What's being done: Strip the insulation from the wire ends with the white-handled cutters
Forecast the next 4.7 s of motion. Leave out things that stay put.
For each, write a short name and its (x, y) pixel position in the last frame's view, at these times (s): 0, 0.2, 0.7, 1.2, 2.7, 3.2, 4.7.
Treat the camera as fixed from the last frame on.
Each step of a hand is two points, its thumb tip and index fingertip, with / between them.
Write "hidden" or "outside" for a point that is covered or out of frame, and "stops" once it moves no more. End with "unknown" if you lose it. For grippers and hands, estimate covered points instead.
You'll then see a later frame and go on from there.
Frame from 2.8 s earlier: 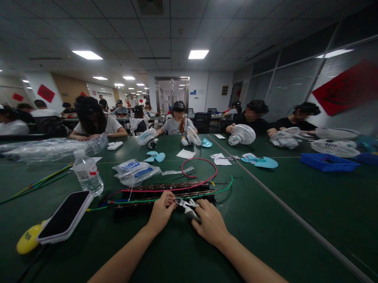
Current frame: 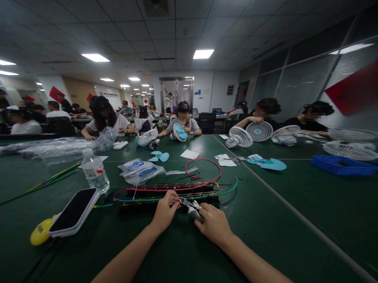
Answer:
left hand: (179, 201)/(178, 198) (179, 201)/(178, 197) (180, 200)/(181, 195) (181, 201)/(185, 201) stops

